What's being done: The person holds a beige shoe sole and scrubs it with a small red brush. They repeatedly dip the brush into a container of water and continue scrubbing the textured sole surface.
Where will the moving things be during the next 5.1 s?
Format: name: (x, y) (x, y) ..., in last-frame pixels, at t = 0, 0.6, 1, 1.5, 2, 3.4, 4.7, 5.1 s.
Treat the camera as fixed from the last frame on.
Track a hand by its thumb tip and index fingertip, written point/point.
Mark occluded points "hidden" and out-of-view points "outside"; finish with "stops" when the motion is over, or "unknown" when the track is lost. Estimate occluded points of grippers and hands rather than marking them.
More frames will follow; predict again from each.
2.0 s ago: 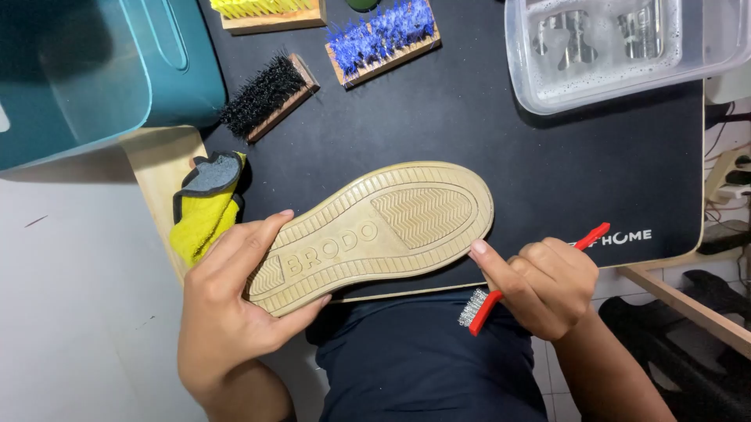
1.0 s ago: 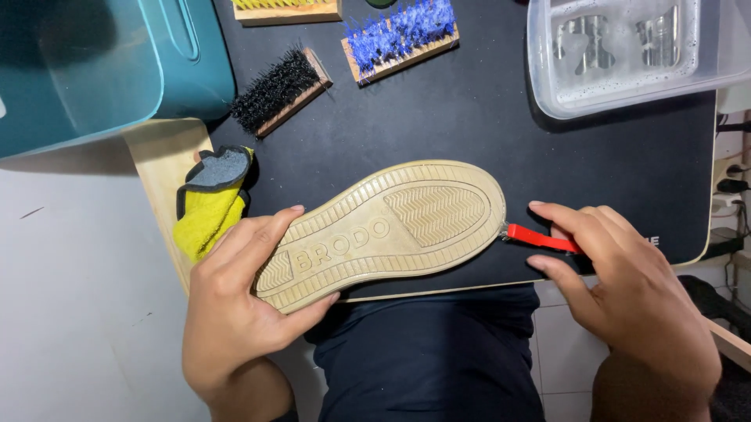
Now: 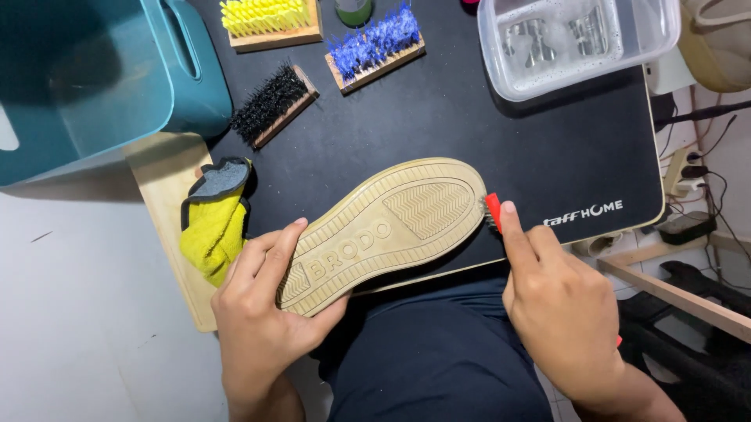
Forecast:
shoe with beige sole: (375, 233) (379, 235) (383, 236) stops
small red brush: (549, 270) (535, 295) (532, 250) (527, 244) (537, 237) (567, 220) (587, 187) (565, 271)
left hand: (340, 284)/(301, 224) (344, 288)/(307, 229) (347, 290)/(311, 229) (343, 294)/(310, 234) (346, 294)/(312, 235) (359, 294)/(320, 230) (354, 293)/(321, 229) (349, 293)/(316, 231)
right hand: (532, 259)/(506, 209) (525, 279)/(502, 228) (522, 240)/(506, 186) (515, 242)/(498, 181) (528, 239)/(502, 178) (546, 233)/(504, 223) (567, 180)/(534, 172) (544, 268)/(510, 222)

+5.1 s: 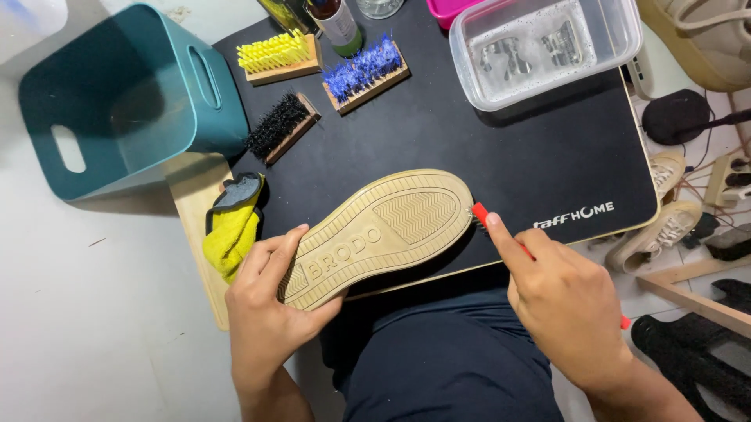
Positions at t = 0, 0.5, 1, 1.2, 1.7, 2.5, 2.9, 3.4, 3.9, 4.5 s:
small red brush: (547, 266) (537, 272) (532, 279) (501, 224) (496, 238) (519, 274) (520, 268) (510, 256) (504, 251) (495, 241)
right hand: (528, 264)/(490, 219) (519, 263)/(490, 219) (516, 271)/(489, 225) (487, 219)/(460, 172) (477, 230)/(456, 183) (492, 268)/(475, 215) (494, 265)/(473, 210) (490, 251)/(459, 194) (482, 247)/(454, 196) (473, 239)/(445, 186)

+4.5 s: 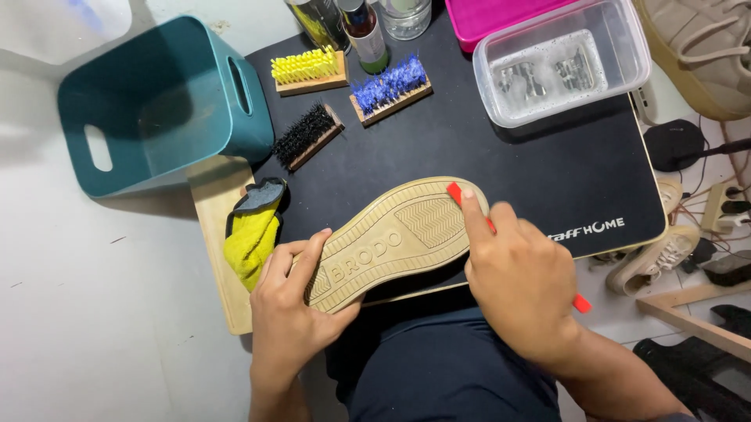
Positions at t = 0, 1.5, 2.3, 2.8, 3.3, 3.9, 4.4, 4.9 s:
small red brush: (516, 246) (609, 45) (509, 187) (524, 179) (547, 189) (487, 222) (504, 253) (492, 226)
left hand: (357, 290)/(326, 232) (362, 294)/(327, 233) (352, 298)/(330, 230) (425, 280)/(375, 194) (419, 286)/(376, 197) stops
right hand: (494, 244)/(469, 192) (585, 69)/(530, 65) (479, 207)/(443, 190) (501, 196)/(453, 185) (519, 205)/(471, 186) (458, 226)/(421, 190) (480, 256)/(434, 214) (467, 230)/(422, 189)

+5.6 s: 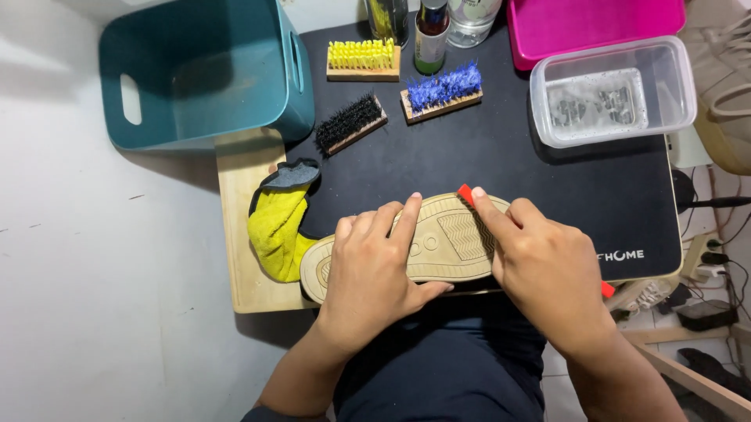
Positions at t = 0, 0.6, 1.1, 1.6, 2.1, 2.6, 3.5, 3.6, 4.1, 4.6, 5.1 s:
small red brush: (534, 240) (561, 254) (561, 257) (596, 281) (593, 257) (579, 277) (568, 296) (560, 303) (553, 325) (555, 326) (552, 338)
right hand: (510, 239)/(475, 193) (526, 237)/(499, 200) (531, 245)/(507, 203) (562, 266)/(529, 228) (564, 240)/(533, 204) (554, 257)/(533, 218) (542, 276)/(527, 233) (538, 289)/(526, 236) (533, 304)/(524, 258) (535, 309)/(527, 261) (532, 327)/(522, 272)

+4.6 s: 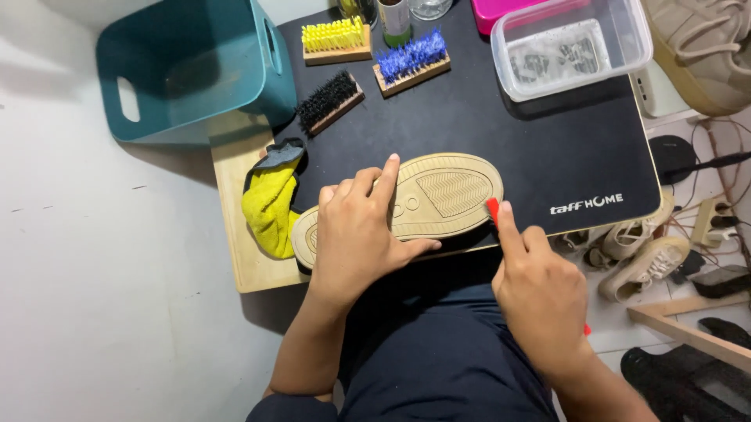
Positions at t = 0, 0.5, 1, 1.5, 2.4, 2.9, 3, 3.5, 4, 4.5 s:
shoe with beige sole: (399, 210) (399, 210) (399, 208) (399, 208) (394, 190) stops
small red brush: (536, 266) (535, 278) (544, 286) (550, 272) (532, 190) (520, 182) (525, 188) (532, 186) (556, 197) (543, 186)
left hand: (440, 246)/(394, 157) (439, 246)/(393, 158) (440, 245)/(394, 157) (442, 241)/(389, 155) (458, 209)/(396, 135) (449, 208)/(391, 137) stops
right hand: (517, 254)/(504, 207) (516, 272)/(501, 218) (520, 272)/(504, 225) (526, 257)/(510, 213) (519, 198)/(487, 147) (506, 187)/(475, 141) (510, 194)/(479, 144) (511, 190)/(477, 137) (537, 203)/(497, 152) (521, 194)/(485, 141)

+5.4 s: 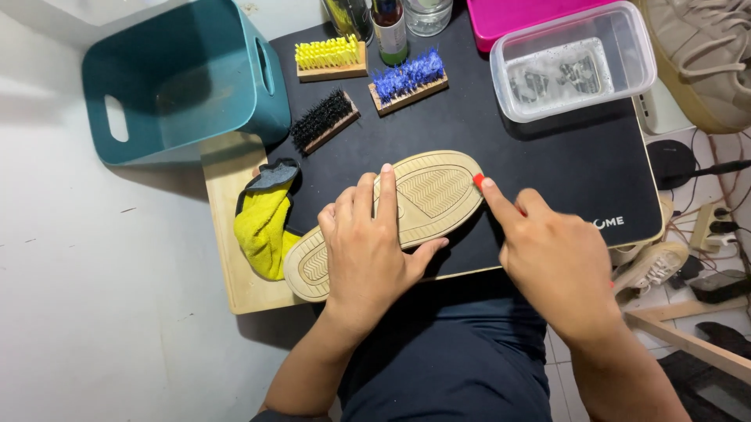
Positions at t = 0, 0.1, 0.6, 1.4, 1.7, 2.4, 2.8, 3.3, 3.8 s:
small red brush: (543, 233) (521, 202) (517, 196) (538, 220) (546, 235) (525, 240) (521, 244) (532, 249) (535, 274)
right hand: (522, 232)/(485, 179) (501, 205)/(468, 157) (502, 198)/(464, 150) (515, 223)/(479, 171) (528, 237)/(487, 183) (512, 244)/(474, 188) (508, 248)/(473, 191) (514, 254)/(484, 193) (517, 275)/(486, 218)

